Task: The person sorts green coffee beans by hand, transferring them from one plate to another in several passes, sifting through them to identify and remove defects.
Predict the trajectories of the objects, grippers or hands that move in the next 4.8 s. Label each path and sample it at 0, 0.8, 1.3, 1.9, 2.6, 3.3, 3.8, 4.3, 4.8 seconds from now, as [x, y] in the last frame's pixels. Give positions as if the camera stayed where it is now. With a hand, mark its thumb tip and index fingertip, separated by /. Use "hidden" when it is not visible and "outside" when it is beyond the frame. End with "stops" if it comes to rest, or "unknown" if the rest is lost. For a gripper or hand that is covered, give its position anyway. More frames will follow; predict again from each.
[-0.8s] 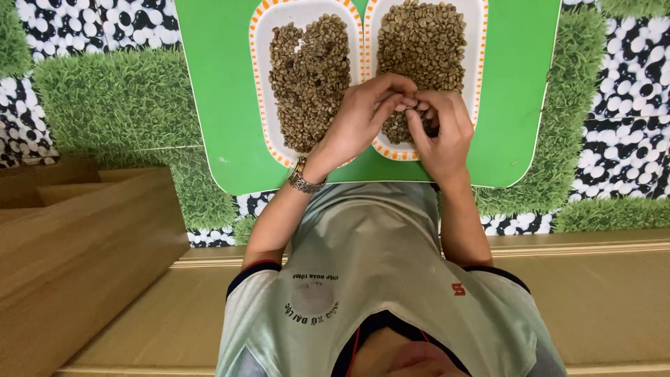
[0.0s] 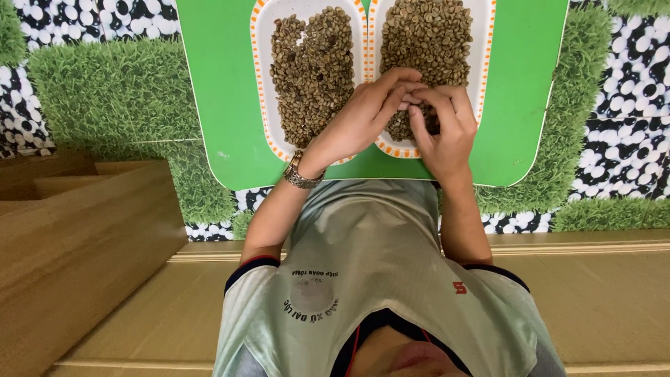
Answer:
left hand: [397, 94]/[419, 76] [365, 116]/[377, 103] [378, 99]/[384, 98] [380, 96]/[381, 106] [332, 83]/[336, 73] [313, 67]/[307, 59] [314, 68]/[311, 59] [316, 63]/[313, 61] [308, 60]/[305, 62]

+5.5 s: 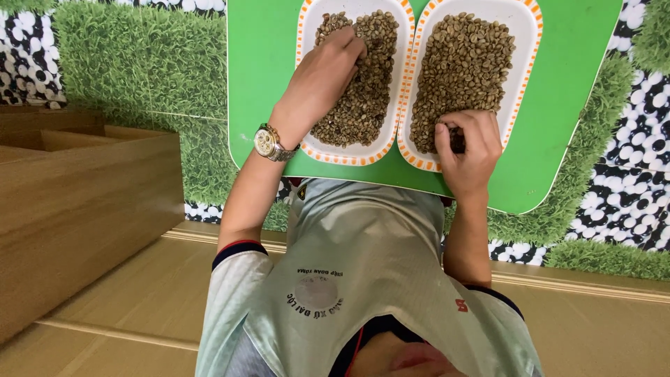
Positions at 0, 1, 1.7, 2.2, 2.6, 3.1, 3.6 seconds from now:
small pinch of green coffee beans: hidden hidden hidden hidden [352, 62] [363, 70] [458, 123]
left hand: [352, 63]/[356, 57] [343, 64]/[351, 56] [346, 61]/[351, 56] [347, 64]/[351, 61] [346, 69]/[352, 63] [364, 75]/[365, 71] [426, 122]/[459, 108]
right hand: [440, 124]/[445, 120] [438, 127]/[444, 122] [436, 127]/[442, 122] [437, 127]/[442, 122] [437, 127]/[443, 122] [438, 126]/[445, 121] [450, 122]/[464, 108]

